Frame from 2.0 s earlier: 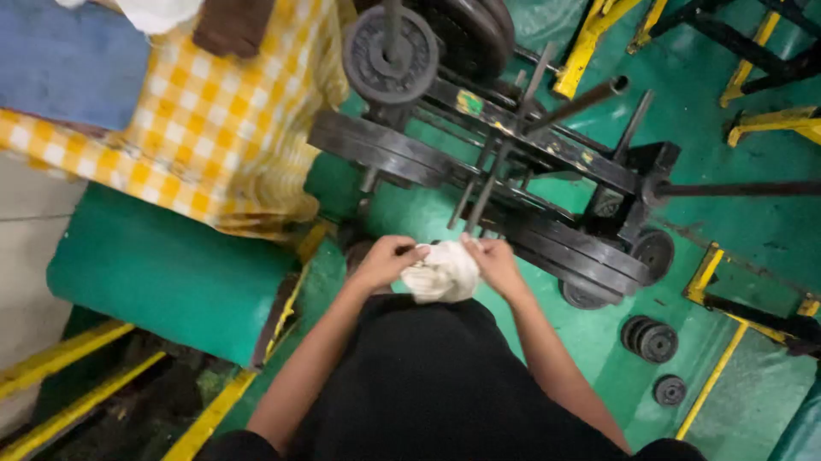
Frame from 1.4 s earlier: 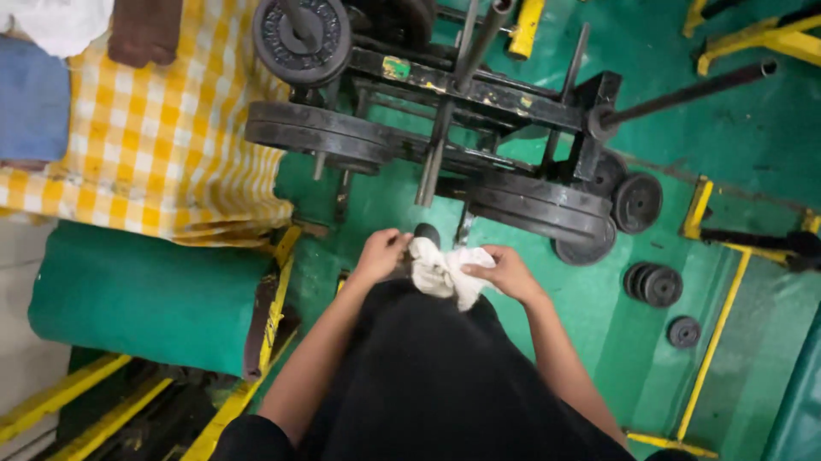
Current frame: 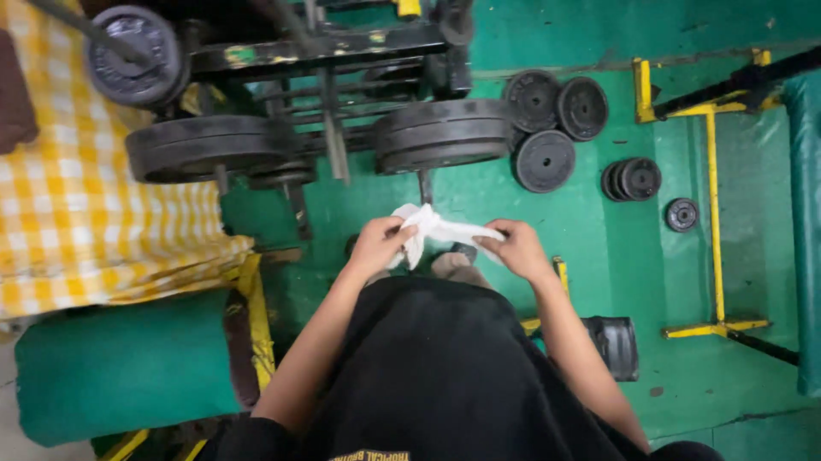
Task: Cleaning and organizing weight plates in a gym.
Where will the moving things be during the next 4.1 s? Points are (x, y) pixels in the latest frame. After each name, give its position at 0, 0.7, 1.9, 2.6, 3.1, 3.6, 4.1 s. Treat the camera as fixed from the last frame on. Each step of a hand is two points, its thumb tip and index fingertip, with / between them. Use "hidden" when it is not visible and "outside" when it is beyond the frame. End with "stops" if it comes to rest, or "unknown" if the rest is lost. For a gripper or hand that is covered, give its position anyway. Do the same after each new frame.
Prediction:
white cleaning cloth: (436, 230) (576, 245) (738, 181) (771, 323) (775, 332) (776, 292) (775, 278)
left hand: (415, 230)/(405, 241) (546, 233)/(547, 215) (743, 193)/(730, 179) (778, 375)/(774, 356) (817, 364)/outside outside outside
right hand: (478, 240)/(482, 235) (621, 270)/(623, 273) (744, 235)/(752, 233) (728, 342)/(722, 307) (718, 326)/(703, 303) (714, 301)/(718, 286) (764, 276)/(762, 259)

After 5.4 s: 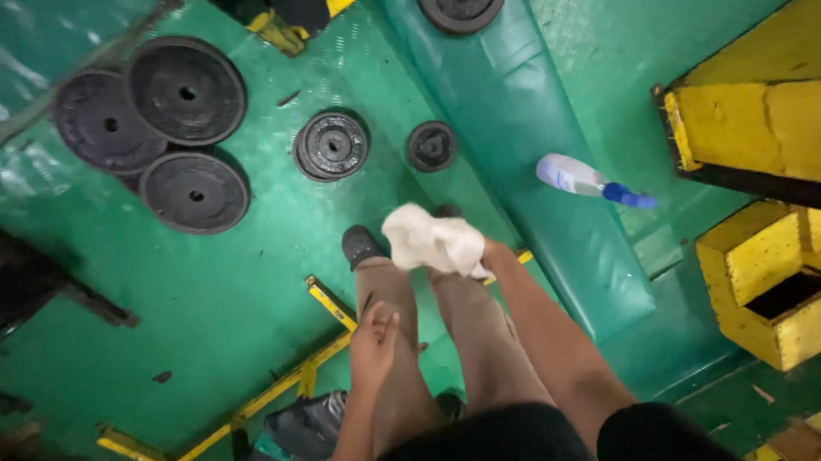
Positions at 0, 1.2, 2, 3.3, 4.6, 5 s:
white cleaning cloth: (434, 242) (460, 166) (425, 206) (567, 232) (544, 299) (601, 198)
small black weight plate: (431, 146) (431, 146) (437, 214) (435, 234) (501, 153) (501, 153)
spray bottle with blue nozzle: (588, 181) (588, 181) (588, 181) (586, 207) (523, 253) (508, 217)
left hand: (396, 318)/(383, 303) (425, 275)/(415, 263) (413, 284)/(412, 275) (452, 218)/(445, 221) (563, 220)/(556, 220) (556, 179)/(531, 178)
right hand: (469, 218)/(467, 210) (452, 166)/(464, 157) (417, 208)/(431, 202) (587, 211)/(597, 197) (520, 272)/(520, 242) (570, 218)/(610, 210)

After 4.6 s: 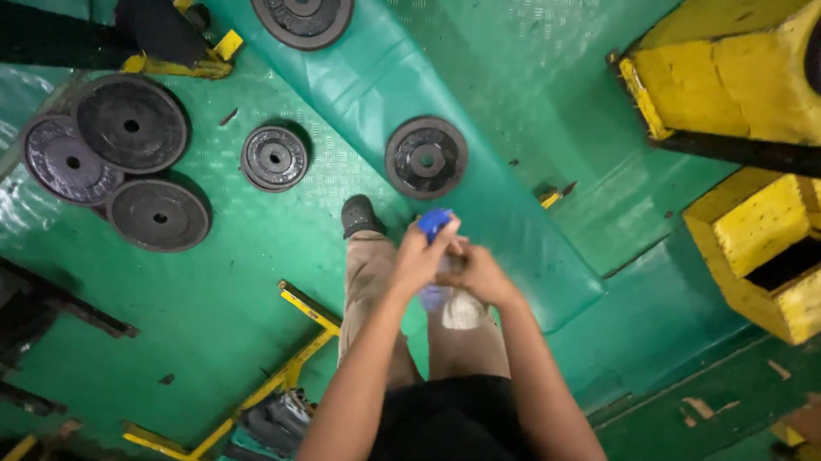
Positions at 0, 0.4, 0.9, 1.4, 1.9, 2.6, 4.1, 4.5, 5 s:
white cleaning cloth: (462, 305) (538, 184) (538, 183) (538, 183) (538, 183) (538, 183) (538, 183) (546, 185) (472, 144)
spray bottle with blue nozzle: (437, 260) (424, 223) (416, 182) (430, 171) (428, 200) (398, 196) (395, 72) (386, 99) (386, 99)
left hand: (456, 225)/(458, 224) (459, 179)/(438, 181) (456, 154)/(421, 158) (470, 149)/(436, 148) (482, 174)/(454, 162) (437, 155)/(411, 157) (438, 76)/(413, 42) (413, 115)/(361, 74) (387, 155)/(404, 177)
right hand: (435, 280)/(436, 247) (505, 211)/(552, 195) (478, 220)/(552, 190) (476, 218)/(551, 188) (474, 217)/(547, 189) (475, 219)/(549, 190) (480, 216)/(552, 189) (522, 210)/(558, 193) (438, 209)/(442, 161)

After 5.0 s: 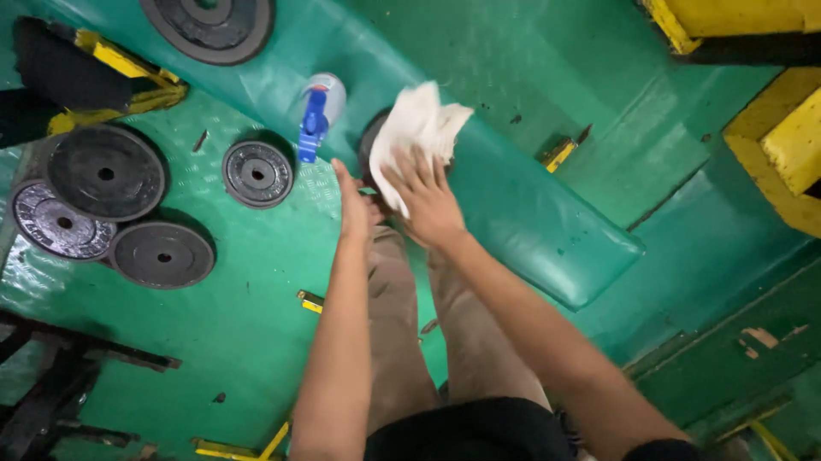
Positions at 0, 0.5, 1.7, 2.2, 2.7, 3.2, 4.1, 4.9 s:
white cleaning cloth: (416, 136) (401, 148) (496, 334) outside outside outside outside outside
small black weight plate: (400, 151) (400, 151) (452, 381) outside outside outside outside outside
left hand: (334, 166)/(365, 179) (345, 176)/(376, 180) (396, 337)/(414, 309) (224, 410)/(322, 336) outside/(135, 447) outside outside outside
right hand: (398, 211)/(387, 162) (376, 216)/(372, 172) (488, 267)/(461, 255) outside/(301, 423) outside outside outside outside

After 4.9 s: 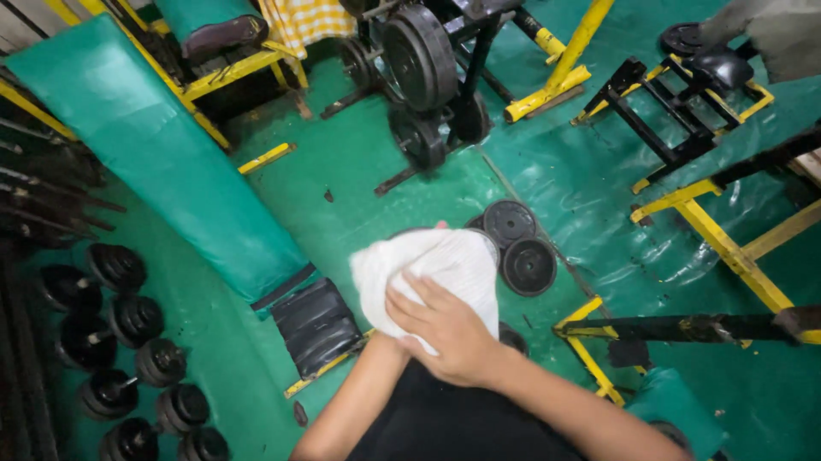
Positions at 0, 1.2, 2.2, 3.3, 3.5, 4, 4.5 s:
white cleaning cloth: (428, 279) (396, 281) (498, 234) (543, 321) (544, 352) (429, 262) (358, 234)
small black weight plate: (430, 282) (384, 263) (435, 281) (315, 441) outside (336, 340) (352, 288)
left hand: (368, 237)/(426, 214) (332, 244)/(390, 218) (422, 300)/(423, 274) (300, 424)/(314, 424) (320, 456)/(332, 451) (332, 311)/(339, 327) (340, 252)/(361, 243)
right hand: (400, 336)/(391, 299) (393, 345)/(382, 301) (523, 208)/(508, 212) (557, 301)/(551, 314) (543, 319)/(550, 339) (451, 246)/(433, 251) (358, 289)/(359, 248)

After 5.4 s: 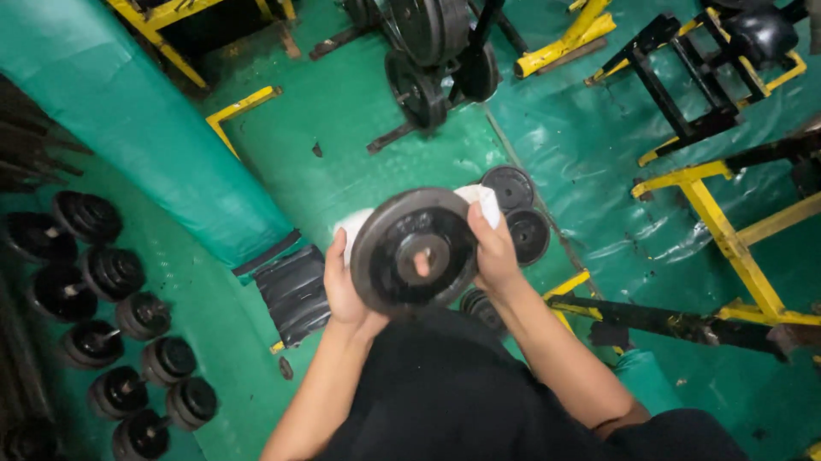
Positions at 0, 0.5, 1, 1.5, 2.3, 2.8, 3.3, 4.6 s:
white cleaning cloth: (477, 205) (486, 207) (527, 217) (510, 207) (448, 199) (482, 246) (424, 264) (425, 286)
small black weight plate: (417, 254) (433, 280) (446, 264) (433, 254) (414, 214) (444, 241) (478, 246) (456, 255)
left hand: (343, 233)/(391, 217) (342, 265)/(430, 260) (355, 243)/(415, 231) (349, 220)/(441, 204) (373, 199)/(448, 175) (389, 198)/(461, 181) (408, 207)/(479, 191) (405, 211)/(473, 204)
right hand: (477, 203)/(456, 199) (487, 207)/(437, 221) (525, 217)/(499, 197) (499, 203)/(485, 211) (424, 306)/(422, 275) (477, 280)/(489, 223) (434, 277)/(455, 213) (433, 305)/(425, 266)

